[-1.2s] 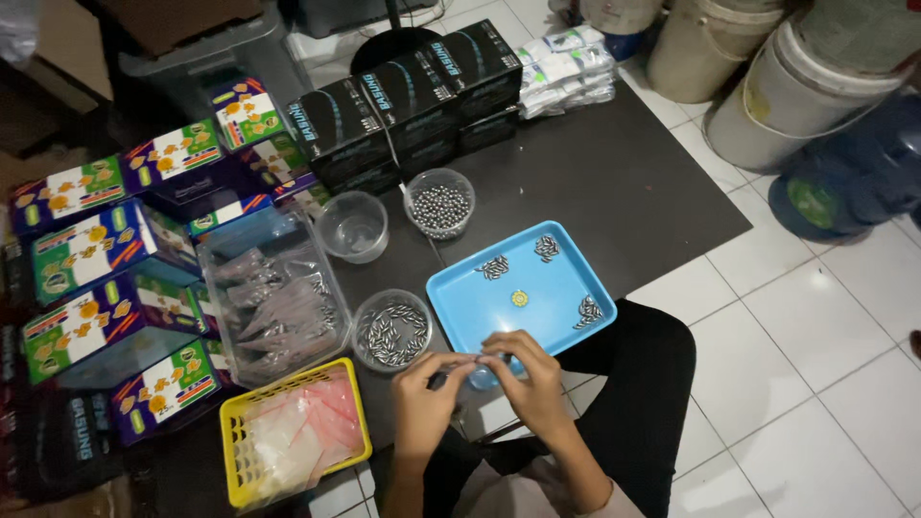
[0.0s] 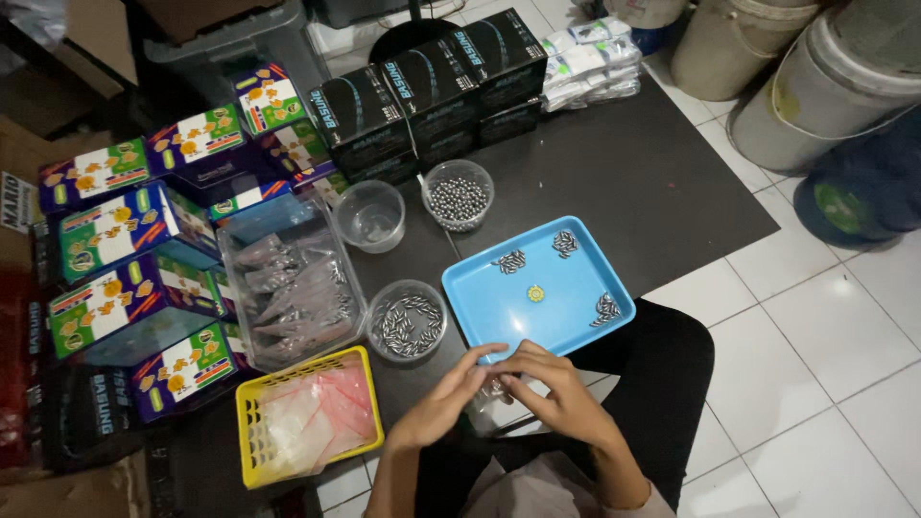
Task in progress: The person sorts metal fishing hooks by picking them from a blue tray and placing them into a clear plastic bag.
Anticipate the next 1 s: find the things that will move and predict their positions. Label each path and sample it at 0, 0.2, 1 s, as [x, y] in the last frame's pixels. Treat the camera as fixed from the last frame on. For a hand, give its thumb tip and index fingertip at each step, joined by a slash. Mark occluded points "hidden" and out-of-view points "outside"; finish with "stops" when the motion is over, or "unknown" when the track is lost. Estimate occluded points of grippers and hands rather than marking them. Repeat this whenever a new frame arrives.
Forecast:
small clear plastic bag: [492, 386] [505, 398] [515, 385]
left hand: [483, 369]/[508, 350] [495, 383]/[516, 359] [526, 385]/[533, 363]
right hand: [503, 380]/[488, 375] [520, 383]/[499, 387] [599, 315]/[597, 307]

